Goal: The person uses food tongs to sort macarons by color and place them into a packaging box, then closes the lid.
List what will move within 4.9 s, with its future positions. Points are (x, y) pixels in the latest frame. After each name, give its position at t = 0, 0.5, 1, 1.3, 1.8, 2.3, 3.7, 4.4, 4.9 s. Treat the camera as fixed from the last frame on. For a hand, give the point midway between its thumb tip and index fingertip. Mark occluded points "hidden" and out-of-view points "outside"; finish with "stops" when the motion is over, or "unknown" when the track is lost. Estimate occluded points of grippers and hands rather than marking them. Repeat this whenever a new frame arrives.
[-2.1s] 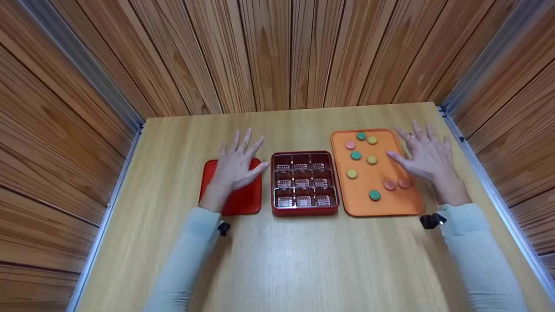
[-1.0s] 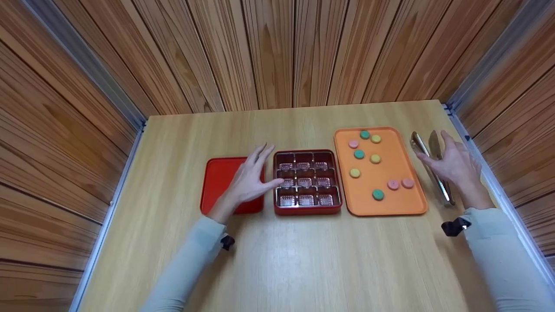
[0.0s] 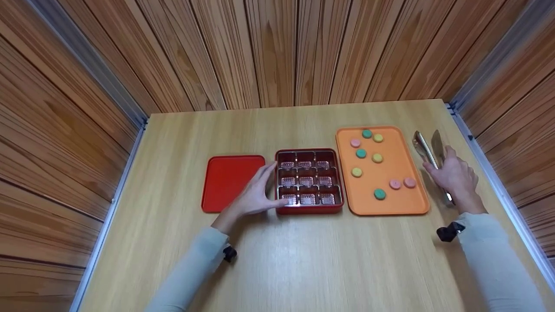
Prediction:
metal food tongs: (439, 166) (439, 166) (440, 165) (441, 164) (445, 160) (446, 151) (409, 143) stops
right hand: (440, 154) (441, 168) (443, 165) (447, 159) (451, 162) (448, 151) (411, 142) (410, 147) (409, 148)

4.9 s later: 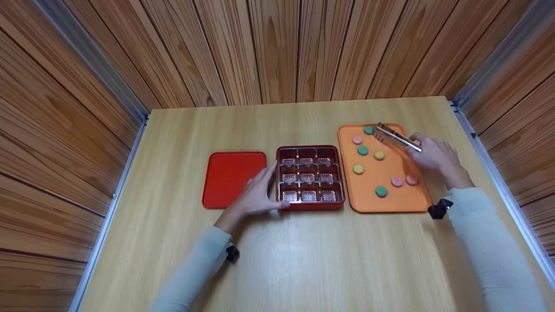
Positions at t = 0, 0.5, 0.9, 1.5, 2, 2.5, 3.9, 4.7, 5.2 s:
metal food tongs: (410, 143) (410, 143) (413, 141) (402, 137) (377, 138) (350, 145) (319, 158) (318, 157) (321, 154)
yellow macaron: (380, 135) (380, 134) (383, 132) (371, 129) (346, 132) (318, 139) (289, 161) stops
right hand: (411, 145) (412, 147) (414, 144) (404, 140) (382, 141) (355, 147) (322, 157) (321, 158) (324, 154)

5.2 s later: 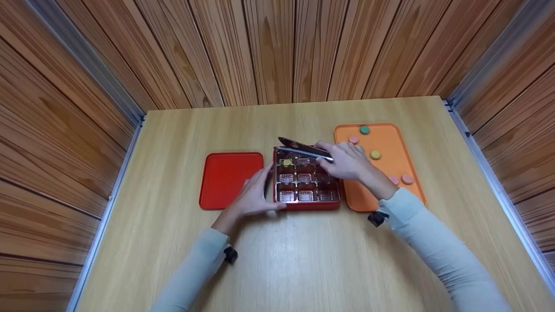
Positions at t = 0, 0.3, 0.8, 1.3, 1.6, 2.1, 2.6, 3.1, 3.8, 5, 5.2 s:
metal food tongs: (317, 153) (328, 149) (356, 143) (375, 145) (385, 147) (399, 148) (407, 153) (407, 155) (407, 157) (407, 149) (401, 147)
yellow macaron: (376, 154) (376, 154) (376, 154) (376, 154) (376, 154) (376, 154) (376, 154) (376, 154) (375, 154) (374, 143) (367, 144)
right hand: (320, 154) (331, 150) (359, 145) (379, 150) (389, 152) (406, 152) (411, 158) (410, 160) (410, 162) (410, 154) (404, 152)

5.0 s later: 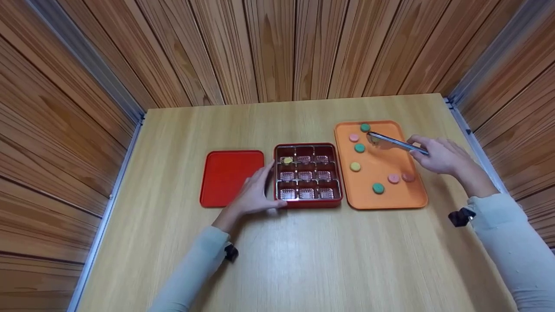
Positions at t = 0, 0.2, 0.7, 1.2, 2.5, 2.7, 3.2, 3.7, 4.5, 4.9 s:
metal food tongs: (408, 146) (401, 145) (381, 144) (362, 150) (321, 160) (318, 164) (317, 165) (317, 166) (324, 157) (346, 152)
yellow macaron: (375, 140) (368, 141) (349, 142) (330, 150) (290, 168) (288, 172) (287, 174) stops
right hand: (410, 151) (405, 150) (387, 148) (368, 153) (329, 162) (326, 164) (323, 166) (322, 167) (330, 159) (349, 154)

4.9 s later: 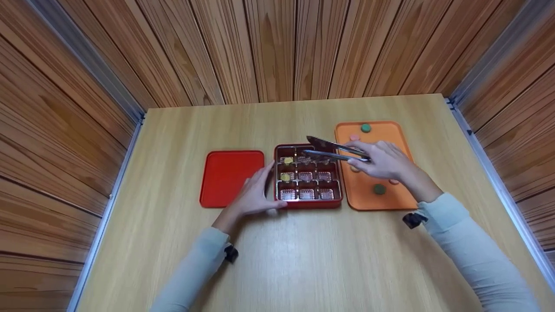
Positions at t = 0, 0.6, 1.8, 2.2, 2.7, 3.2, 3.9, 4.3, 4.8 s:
metal food tongs: (346, 153) (375, 152) (387, 164) (384, 167) (388, 167) (388, 163) (377, 155) (360, 158) (335, 164)
yellow macaron: (355, 168) (355, 168) (355, 168) (355, 168) (356, 166) (356, 161) (345, 154) (327, 158) (303, 167)
right hand: (349, 155) (379, 155) (391, 169) (389, 171) (393, 174) (395, 169) (384, 161) (365, 164) (342, 167)

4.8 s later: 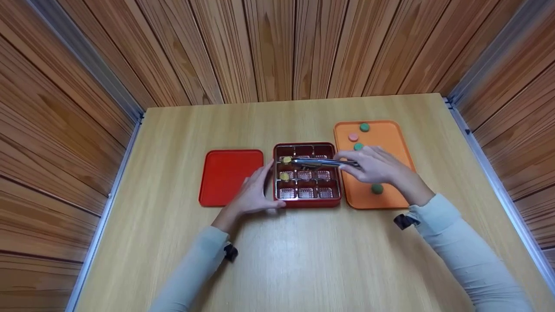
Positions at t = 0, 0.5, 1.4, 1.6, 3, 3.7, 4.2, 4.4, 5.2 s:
metal food tongs: (334, 163) (320, 171) (317, 181) (318, 182) (345, 157) (375, 148) (387, 147) stops
yellow macaron: (303, 166) (289, 178) (285, 191) stops
right hand: (341, 166) (328, 172) (324, 183) (322, 183) (351, 161) (381, 153) (392, 153) stops

